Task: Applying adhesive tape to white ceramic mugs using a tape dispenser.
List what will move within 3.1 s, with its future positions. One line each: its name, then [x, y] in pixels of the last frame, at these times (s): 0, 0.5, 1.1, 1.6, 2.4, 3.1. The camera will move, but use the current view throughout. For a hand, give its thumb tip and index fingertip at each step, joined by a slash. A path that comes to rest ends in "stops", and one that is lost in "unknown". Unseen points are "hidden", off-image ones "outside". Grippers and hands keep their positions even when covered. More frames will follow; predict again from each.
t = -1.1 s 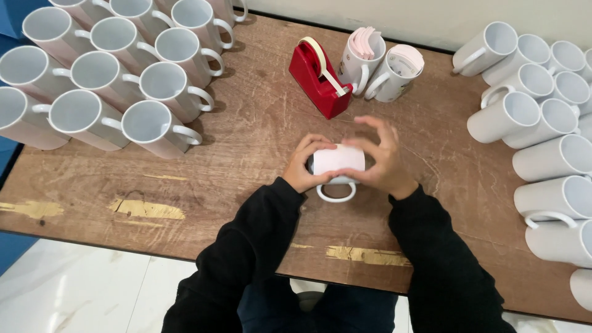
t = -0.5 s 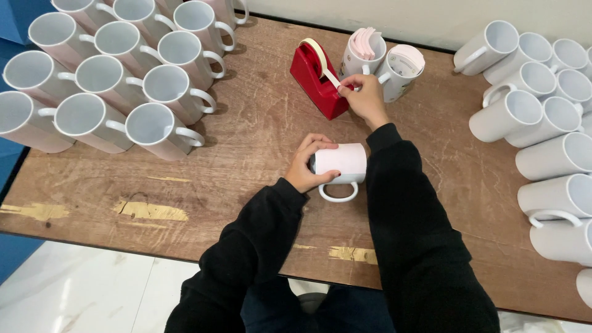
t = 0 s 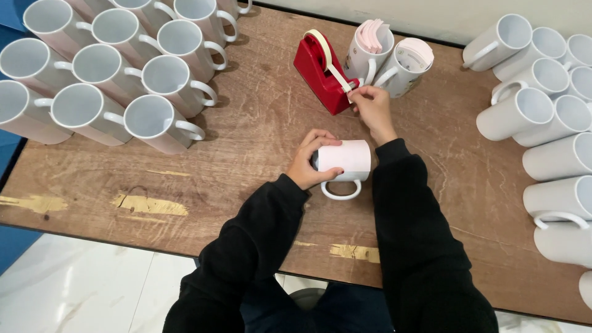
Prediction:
small piece of adhesive tape: [350, 94] [377, 124] [348, 174] hidden hidden hidden
right hand: [351, 95]/[349, 94] [381, 121]/[380, 116] [349, 173]/[364, 169] [349, 170]/[350, 174] [351, 172]/[353, 155] [348, 188]/[352, 164]

